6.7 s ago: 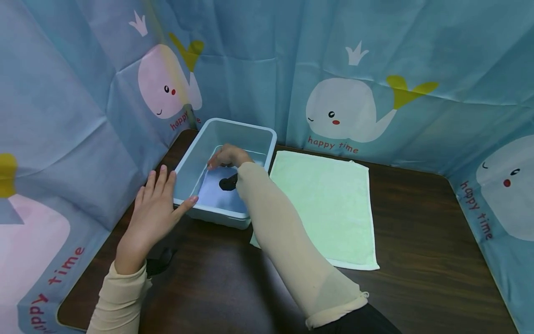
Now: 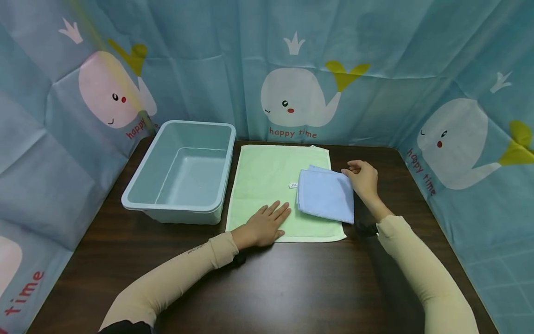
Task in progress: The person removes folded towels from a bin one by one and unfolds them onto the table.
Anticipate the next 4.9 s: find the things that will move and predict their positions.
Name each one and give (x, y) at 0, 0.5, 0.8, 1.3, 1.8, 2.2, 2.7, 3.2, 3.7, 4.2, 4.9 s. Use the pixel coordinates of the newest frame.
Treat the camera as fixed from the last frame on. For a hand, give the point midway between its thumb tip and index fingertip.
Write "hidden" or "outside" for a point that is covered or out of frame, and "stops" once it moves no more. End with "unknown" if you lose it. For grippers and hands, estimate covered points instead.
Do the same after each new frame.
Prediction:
light blue towel: (325, 194) (325, 194) (325, 194) (325, 194) (325, 192) (325, 193) (325, 192) (325, 193) (330, 193) (343, 193) (350, 198)
right hand: (340, 167) (299, 197) (294, 207) (294, 212) (296, 210) (303, 201) (311, 197) (322, 195) (353, 186) (389, 191) (404, 211)

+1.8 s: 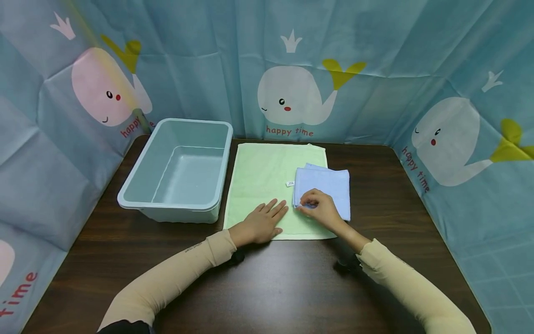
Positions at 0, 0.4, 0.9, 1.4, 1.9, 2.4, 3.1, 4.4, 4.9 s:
light blue towel: (322, 190) (322, 191) (323, 190) (323, 190) (327, 191) (340, 191) (346, 195) stops
right hand: (294, 208) (301, 199) (308, 195) (320, 192) (350, 183) (385, 189) (399, 208) (362, 183) (355, 188)

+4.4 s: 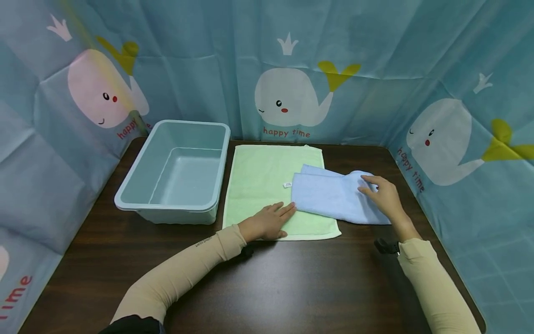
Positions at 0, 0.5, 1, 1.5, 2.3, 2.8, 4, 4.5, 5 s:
right hand: (358, 183) (351, 188) (351, 187) (350, 184) (347, 182) (346, 179) (300, 176) (302, 179) (311, 191)

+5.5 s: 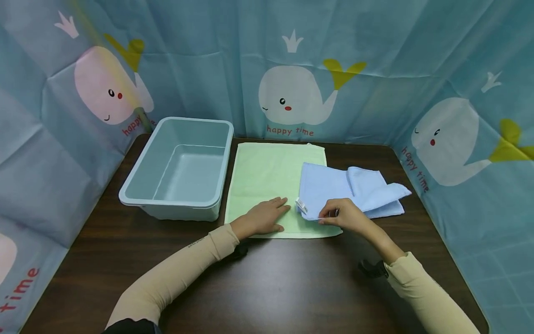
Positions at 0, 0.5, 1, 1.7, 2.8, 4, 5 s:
right hand: (314, 224) (310, 237) (314, 236) (342, 186) (362, 173) unknown

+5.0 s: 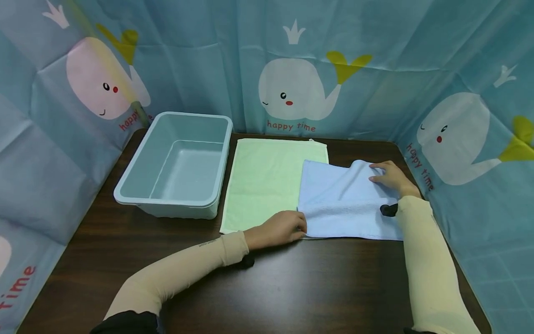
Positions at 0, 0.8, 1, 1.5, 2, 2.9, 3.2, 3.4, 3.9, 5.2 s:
light blue towel: (350, 201) (352, 213) (353, 213) (353, 213) (353, 213) (353, 213) (355, 213) stops
left hand: (301, 238) (299, 263) (300, 259) (313, 200) (306, 178) unknown
right hand: (368, 172) (367, 173) (367, 173) (367, 173) (367, 172) (371, 196) (371, 203) (373, 205) (375, 205) (372, 194)

